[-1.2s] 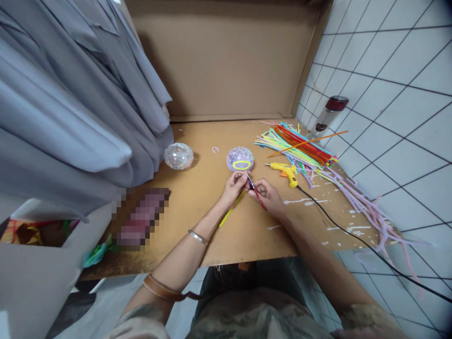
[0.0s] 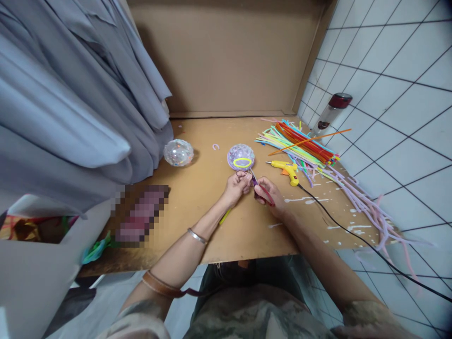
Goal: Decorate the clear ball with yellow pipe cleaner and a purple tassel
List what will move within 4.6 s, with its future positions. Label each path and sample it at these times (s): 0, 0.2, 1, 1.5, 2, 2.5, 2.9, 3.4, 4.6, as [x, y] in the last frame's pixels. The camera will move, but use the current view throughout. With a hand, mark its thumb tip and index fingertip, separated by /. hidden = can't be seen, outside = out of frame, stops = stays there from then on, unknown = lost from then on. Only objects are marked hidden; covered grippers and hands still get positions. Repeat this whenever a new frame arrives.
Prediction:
red-handled scissors: [261, 189] [261, 189] [266, 180] [262, 193] stops
purple tassel: [254, 183] [254, 183] [252, 181] [250, 184] [245, 177] [240, 175] [223, 191] stops
left hand: [253, 176]/[246, 181] [253, 176]/[246, 180] [248, 172]/[240, 177] [246, 172]/[244, 178] [247, 172]/[242, 179] [238, 163]/[236, 173] [222, 161]/[218, 168] [236, 155]/[232, 154] [238, 164]/[231, 153]
right hand: [253, 186]/[257, 188] [253, 186]/[258, 189] [257, 184]/[262, 178] [263, 184]/[260, 181] unknown

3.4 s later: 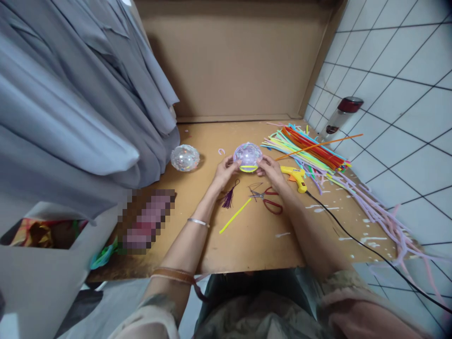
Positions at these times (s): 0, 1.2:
left hand: [242, 162]/[238, 160] [245, 171]/[237, 159]
right hand: [254, 160]/[255, 160] [246, 175]/[257, 155]

